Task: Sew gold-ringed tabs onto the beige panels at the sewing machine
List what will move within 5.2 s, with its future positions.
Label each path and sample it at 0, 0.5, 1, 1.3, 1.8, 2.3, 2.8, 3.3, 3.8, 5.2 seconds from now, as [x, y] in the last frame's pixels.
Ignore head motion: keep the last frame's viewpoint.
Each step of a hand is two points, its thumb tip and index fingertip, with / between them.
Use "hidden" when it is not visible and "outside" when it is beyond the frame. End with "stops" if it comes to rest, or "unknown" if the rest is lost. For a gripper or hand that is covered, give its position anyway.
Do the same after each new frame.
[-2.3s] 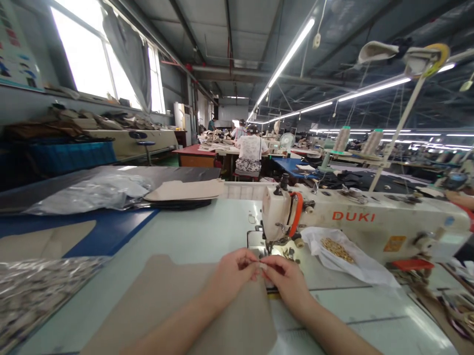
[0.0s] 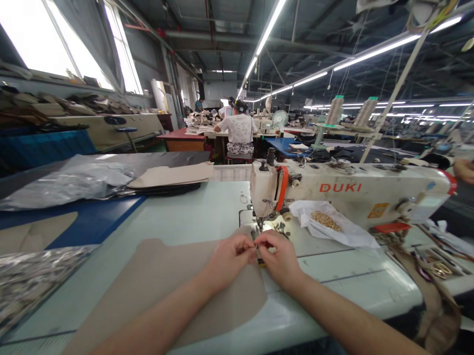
small gold ring: [255, 245] [255, 246] [255, 248] [256, 242] [248, 246] [251, 244] [249, 248] [252, 240] [249, 242] [245, 246]
left hand: [253, 251]/[254, 255] [254, 252]/[256, 256] [260, 247]/[252, 247] [254, 239]/[252, 240] [251, 248]/[248, 246] [248, 249]/[245, 248] [250, 251]/[249, 247] [256, 245]/[250, 239] [249, 244]/[248, 244] [243, 248]/[249, 245]
right hand: [263, 247]/[254, 249] [263, 249]/[258, 252] [255, 247]/[258, 246] [257, 243]/[259, 241] [252, 245]/[254, 244] [257, 245]/[258, 248] [256, 246]/[260, 248] [260, 243]/[262, 248] [257, 244]/[258, 241] [254, 248]/[256, 250]

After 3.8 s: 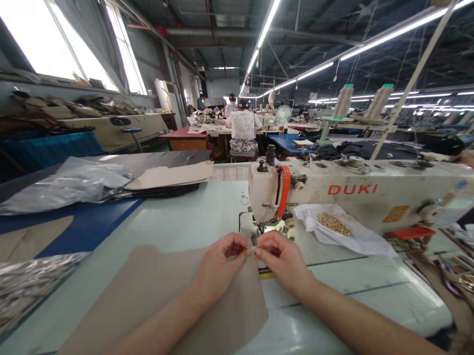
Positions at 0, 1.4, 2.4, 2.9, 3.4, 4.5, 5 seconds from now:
left hand: [248, 253]/[247, 252] [242, 256]/[248, 253] [248, 253]/[251, 261] [249, 254]/[252, 263] [247, 254]/[251, 261] stops
right hand: [256, 253]/[257, 249] [254, 256]/[256, 259] [262, 256]/[259, 261] [264, 259]/[261, 261] [263, 279]/[265, 274] [257, 279]/[256, 280] [257, 277]/[256, 280]

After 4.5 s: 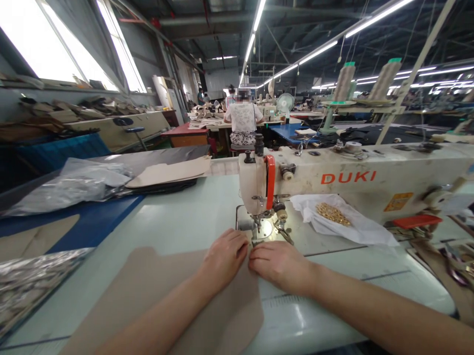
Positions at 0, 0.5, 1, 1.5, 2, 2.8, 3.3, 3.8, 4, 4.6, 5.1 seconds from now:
beige panel: [172, 299] [172, 299] [174, 300] [172, 301] [178, 295] [192, 273] [192, 271] [191, 274] [190, 276] [191, 273] [192, 268]
small beige tab: [250, 247] [250, 246] [250, 243] [249, 243] [253, 241] [257, 229] [257, 228] [258, 228] [258, 229] [258, 233] [257, 230]
left hand: [247, 245]/[248, 252] [249, 243]/[249, 252] [247, 245]/[250, 250] [243, 253]/[253, 250] [249, 250]/[259, 248] [253, 234]/[262, 231] [253, 234]/[262, 231] [254, 234]/[261, 232] [253, 236]/[259, 231] [254, 238]/[260, 234] [255, 234]/[260, 230]
right hand: [252, 270]/[252, 272] [251, 269]/[252, 272] [251, 261]/[251, 260] [253, 263]/[253, 262] [258, 261]/[258, 259] [263, 244]/[259, 244] [262, 244]/[258, 243] [261, 245]/[260, 243] [261, 250]/[261, 250] [261, 253]/[260, 252] [262, 247]/[259, 246]

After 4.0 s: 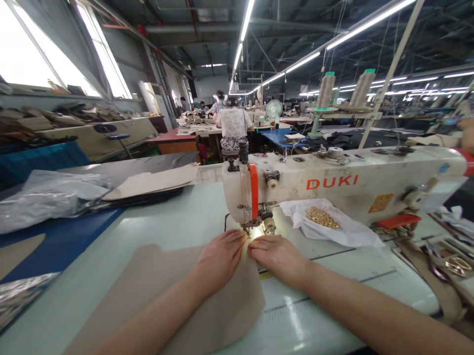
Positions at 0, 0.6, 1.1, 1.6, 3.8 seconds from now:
beige panel: [176, 296] [176, 292] [178, 286] [178, 288] [148, 186]
left hand: [243, 246]/[249, 240] [243, 249]/[250, 243] [244, 244]/[250, 239] [244, 244]/[250, 239] [142, 215]/[136, 198]

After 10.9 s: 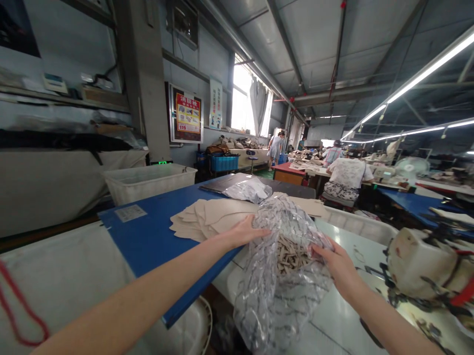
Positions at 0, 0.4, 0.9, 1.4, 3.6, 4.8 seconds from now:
clear plastic bag of beige tabs: [285, 261] [282, 265] [174, 233] [156, 247] [182, 223] [182, 223]
left hand: [271, 235]/[263, 223] [251, 230]/[251, 231] [136, 243]/[137, 239] [111, 270]/[70, 260] [277, 199]/[272, 199] [342, 330]/[331, 297]
right hand: [311, 244]/[311, 239] [298, 216]/[299, 214] [200, 189]/[205, 177] [215, 247]/[221, 226] [345, 313]/[330, 302] [383, 320]/[372, 306]

